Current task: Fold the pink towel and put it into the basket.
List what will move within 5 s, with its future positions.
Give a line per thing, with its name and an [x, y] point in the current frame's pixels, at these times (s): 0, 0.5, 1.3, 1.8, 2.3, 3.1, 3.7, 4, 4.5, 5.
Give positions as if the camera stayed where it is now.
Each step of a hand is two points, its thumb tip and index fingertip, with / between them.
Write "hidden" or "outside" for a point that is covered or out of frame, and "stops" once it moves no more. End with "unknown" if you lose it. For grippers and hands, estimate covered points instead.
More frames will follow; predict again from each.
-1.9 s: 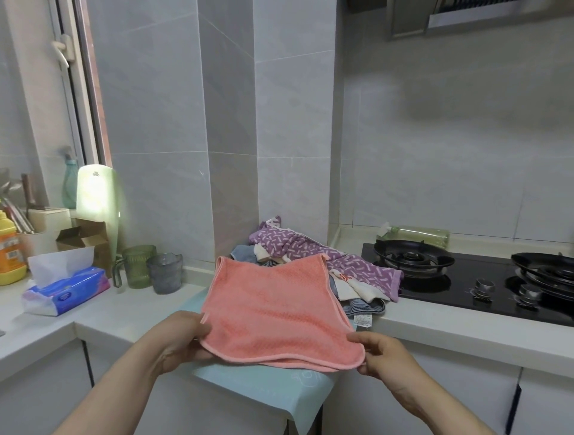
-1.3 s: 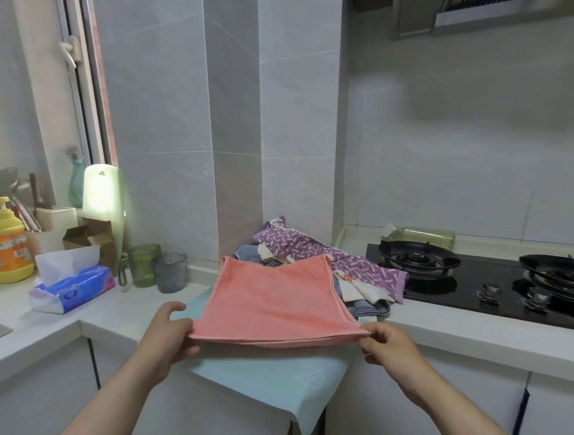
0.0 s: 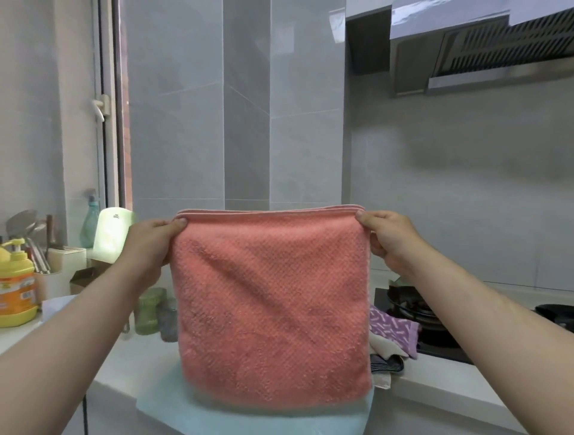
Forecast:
coral pink towel: [273, 307] [266, 328] [269, 365] [269, 377] [268, 379] [269, 382] stops
left hand: [187, 220]/[186, 229] [200, 249]/[194, 252] [195, 317]/[203, 316] [182, 357]/[193, 353] [182, 379]/[182, 376] [178, 403]/[182, 398] [181, 413]/[188, 403] [189, 396]/[192, 396] [263, 405]/[259, 352] [251, 393]/[244, 344]
right hand: [355, 215]/[355, 223] [342, 252]/[345, 253] [338, 313]/[332, 308] [350, 358]/[341, 355] [350, 378]/[342, 385] [355, 411]/[350, 403] [354, 424]/[350, 414] [358, 416]/[351, 408] [286, 374]/[285, 351] [292, 384]/[297, 349]

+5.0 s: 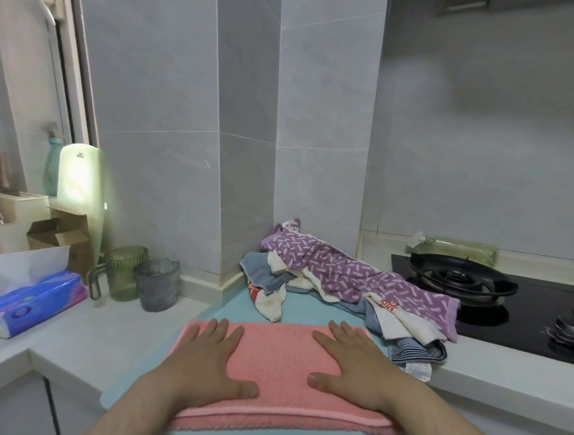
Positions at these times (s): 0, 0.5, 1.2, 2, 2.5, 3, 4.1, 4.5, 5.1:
coral pink towel: [280, 375] [286, 375] [299, 375] [244, 381] [246, 380] [240, 373] [242, 374] [239, 374] [236, 373]
left hand: [256, 391]/[244, 319] [254, 393]/[249, 321] [312, 425]/[289, 338] [200, 326]/[208, 348] [242, 328]/[236, 325] [210, 367]/[229, 336] [248, 342]/[236, 326] [246, 341]/[239, 309] [279, 359]/[246, 312]
right hand: [311, 380]/[312, 328] [344, 356]/[358, 340] [386, 358]/[375, 337] [239, 346]/[246, 322] [270, 390]/[268, 392] [282, 413]/[261, 364] [272, 409]/[259, 374] [276, 330]/[263, 323] [262, 322]/[271, 323]

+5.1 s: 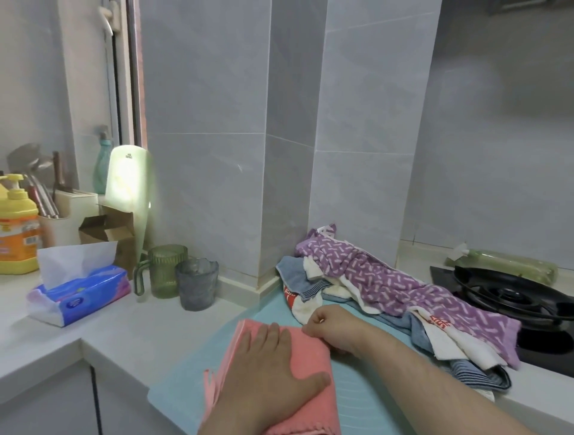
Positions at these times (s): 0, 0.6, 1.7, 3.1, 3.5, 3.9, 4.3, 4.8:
coral pink towel: [276, 381] [278, 385] [301, 333] [332, 348] [331, 355] [325, 364] [335, 381] [334, 374]
left hand: [324, 371]/[286, 318] [336, 404]/[288, 323] [282, 349]/[263, 327] [297, 351]/[313, 316] [309, 353]/[301, 330] [282, 380]/[293, 351] [288, 381]/[312, 362] [290, 367]/[278, 306]
right hand: [302, 329]/[311, 331] [301, 329]/[314, 339] [334, 315]/[330, 283] [404, 303]/[360, 303] [376, 377]/[354, 346] [372, 391]/[353, 354] [373, 380]/[361, 362] [372, 375]/[381, 309]

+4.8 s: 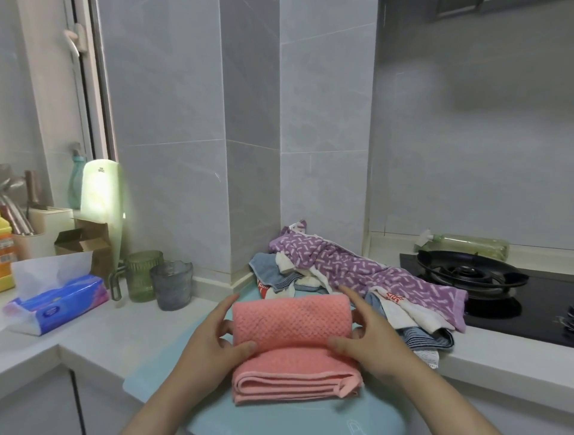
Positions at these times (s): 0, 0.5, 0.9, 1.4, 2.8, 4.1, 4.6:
coral pink towel: [293, 348] [294, 357] [296, 365] [297, 366] [298, 367] [292, 332] [294, 321]
left hand: [254, 347]/[241, 293] [245, 358]/[253, 342] [253, 369]/[252, 358] [248, 384]/[255, 353] [286, 360]/[257, 315] [275, 342]/[263, 325] [265, 339]/[252, 321]
right hand: [328, 345]/[334, 287] [337, 353]/[334, 342] [349, 363]/[338, 350] [337, 371]/[327, 369] [310, 352]/[337, 312] [313, 360]/[318, 316] [327, 327]/[336, 311]

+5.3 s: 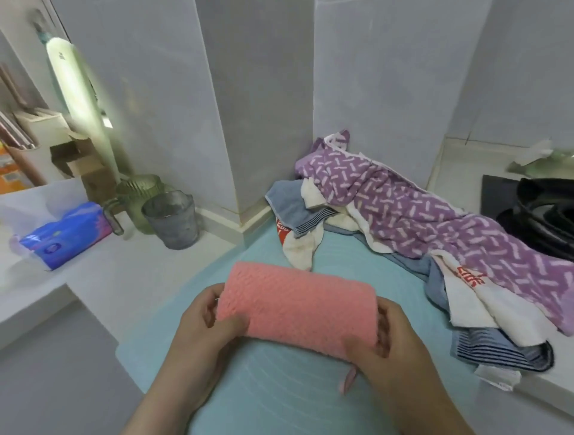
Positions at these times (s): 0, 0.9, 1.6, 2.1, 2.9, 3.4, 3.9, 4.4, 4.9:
coral pink towel: [298, 310] [425, 207] hidden hidden hidden hidden hidden hidden hidden
left hand: [250, 323]/[246, 292] [357, 204]/[352, 205] unknown
right hand: [342, 342]/[357, 304] [515, 240]/[514, 190] unknown

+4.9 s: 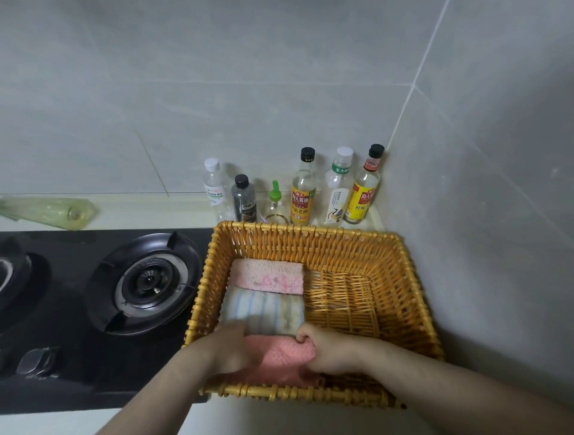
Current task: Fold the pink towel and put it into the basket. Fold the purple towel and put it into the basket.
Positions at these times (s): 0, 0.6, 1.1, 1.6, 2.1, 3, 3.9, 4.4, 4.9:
coral pink towel: [274, 361] [266, 359] [269, 361] [267, 363] [264, 362] [265, 358] [247, 370] hidden hidden
left hand: [258, 357]/[250, 333] [271, 302]/[267, 279] [287, 329]/[276, 284] [282, 329]/[272, 292] [287, 317]/[274, 280] [287, 318]/[275, 282] [112, 348]/[117, 323] outside unknown
right hand: [304, 372]/[295, 341] [285, 376]/[291, 341] [283, 363]/[288, 335] [290, 374]/[301, 362] [295, 358]/[304, 356] [297, 370]/[305, 364] [252, 303]/[245, 290] outside outside

